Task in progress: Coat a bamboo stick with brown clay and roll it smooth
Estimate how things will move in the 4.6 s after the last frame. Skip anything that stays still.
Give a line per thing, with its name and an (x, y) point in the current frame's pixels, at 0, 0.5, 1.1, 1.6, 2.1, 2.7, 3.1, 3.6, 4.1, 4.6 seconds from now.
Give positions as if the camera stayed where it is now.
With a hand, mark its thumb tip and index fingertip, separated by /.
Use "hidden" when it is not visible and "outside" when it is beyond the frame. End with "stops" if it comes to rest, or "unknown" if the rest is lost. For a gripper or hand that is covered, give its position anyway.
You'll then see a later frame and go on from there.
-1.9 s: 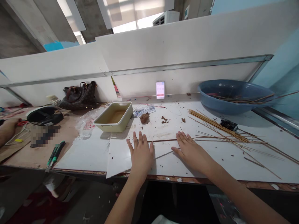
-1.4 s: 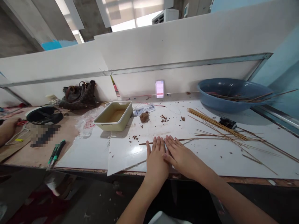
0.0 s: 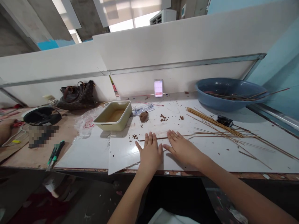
left hand: (160, 145)/(155, 135) (158, 145)/(154, 136) (157, 146)/(152, 136) (154, 147)/(149, 138) (153, 148)/(148, 139) (151, 149)/(148, 140) (151, 149)/(147, 140) (166, 151)/(165, 139) (164, 149)/(162, 138) (161, 149)/(159, 138)
right hand: (163, 148)/(165, 134) (164, 148)/(168, 135) (165, 149)/(170, 135) (166, 151)/(171, 136) (168, 152)/(172, 137) (169, 154)/(174, 138) (170, 154)/(175, 137) (161, 156)/(165, 140) (162, 153)/(166, 138) (164, 152)/(167, 138)

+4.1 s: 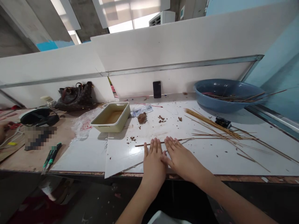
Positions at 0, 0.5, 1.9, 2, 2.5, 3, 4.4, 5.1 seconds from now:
left hand: (162, 152)/(160, 140) (159, 152)/(157, 140) (156, 147)/(151, 138) (155, 149)/(151, 140) (154, 149)/(150, 140) (152, 148)/(148, 139) (151, 146)/(146, 138) (149, 153)/(146, 142)
right hand: (160, 155)/(164, 140) (162, 155)/(165, 140) (165, 150)/(168, 137) (165, 153)/(169, 138) (166, 150)/(170, 136) (166, 149)/(171, 135) (165, 147)/(171, 134) (167, 153)/(173, 138)

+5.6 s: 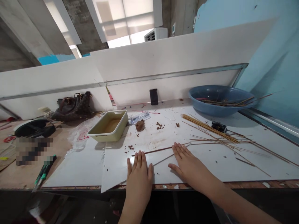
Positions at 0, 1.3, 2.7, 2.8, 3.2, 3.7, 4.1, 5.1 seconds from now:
clay-coated bamboo stick: (161, 149) (161, 150) (160, 153) (159, 151) (156, 151) (156, 152) stops
left hand: (148, 162)/(143, 151) (158, 162)/(155, 147) (157, 170)/(154, 156) (159, 169)/(156, 153) (155, 165)/(152, 150) (156, 170)/(156, 153) (154, 165)/(152, 152) (149, 169)/(147, 155)
right hand: (167, 162)/(171, 145) (157, 160)/(159, 144) (163, 173)/(164, 152) (160, 171)/(161, 151) (158, 168)/(160, 148) (146, 171)/(151, 152) (147, 169)/(152, 150) (151, 172)/(155, 152)

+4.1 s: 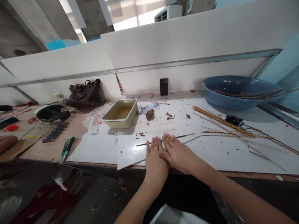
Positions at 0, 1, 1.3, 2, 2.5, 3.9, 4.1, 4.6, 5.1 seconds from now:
left hand: (164, 151)/(161, 139) (159, 154)/(157, 142) (160, 145)/(153, 137) (157, 151)/(152, 141) (156, 151)/(152, 141) (152, 149)/(149, 140) (152, 149)/(148, 140) (152, 152)/(149, 143) (151, 151)/(150, 142)
right hand: (158, 153)/(162, 138) (162, 156)/(165, 139) (161, 149)/(164, 135) (164, 154)/(167, 138) (167, 155)/(170, 138) (167, 149)/(171, 134) (168, 149)/(171, 134) (169, 154)/(173, 137) (170, 155)/(174, 138)

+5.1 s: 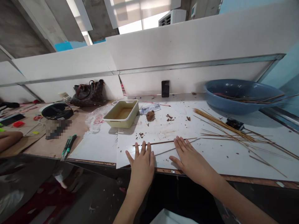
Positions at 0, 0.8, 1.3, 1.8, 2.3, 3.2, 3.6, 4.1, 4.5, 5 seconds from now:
left hand: (150, 151)/(150, 142) (168, 155)/(169, 140) (164, 150)/(164, 138) (162, 149)/(161, 137) (162, 147)/(158, 137) (159, 149)/(156, 139) (158, 153)/(156, 142) (158, 153)/(154, 143) (155, 150)/(152, 140) (155, 149)/(151, 139)
right hand: (169, 156)/(174, 139) (163, 155)/(165, 140) (162, 148)/(165, 137) (163, 148)/(166, 136) (164, 147)/(167, 135) (169, 152)/(170, 137) (170, 156)/(173, 140) (173, 157)/(173, 139) (173, 153)/(173, 138) (171, 155)/(175, 137)

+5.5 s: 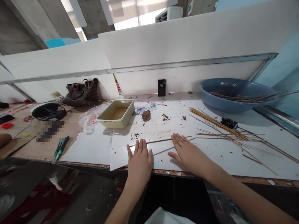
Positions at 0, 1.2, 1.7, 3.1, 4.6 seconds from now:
left hand: (149, 150)/(146, 140) (148, 155)/(146, 143) (150, 153)/(147, 142) (158, 151)/(157, 141) (153, 152)/(151, 141)
right hand: (168, 154)/(171, 137) (169, 155)/(172, 138) (168, 153)/(171, 138) (161, 153)/(163, 138) (165, 153)/(168, 139)

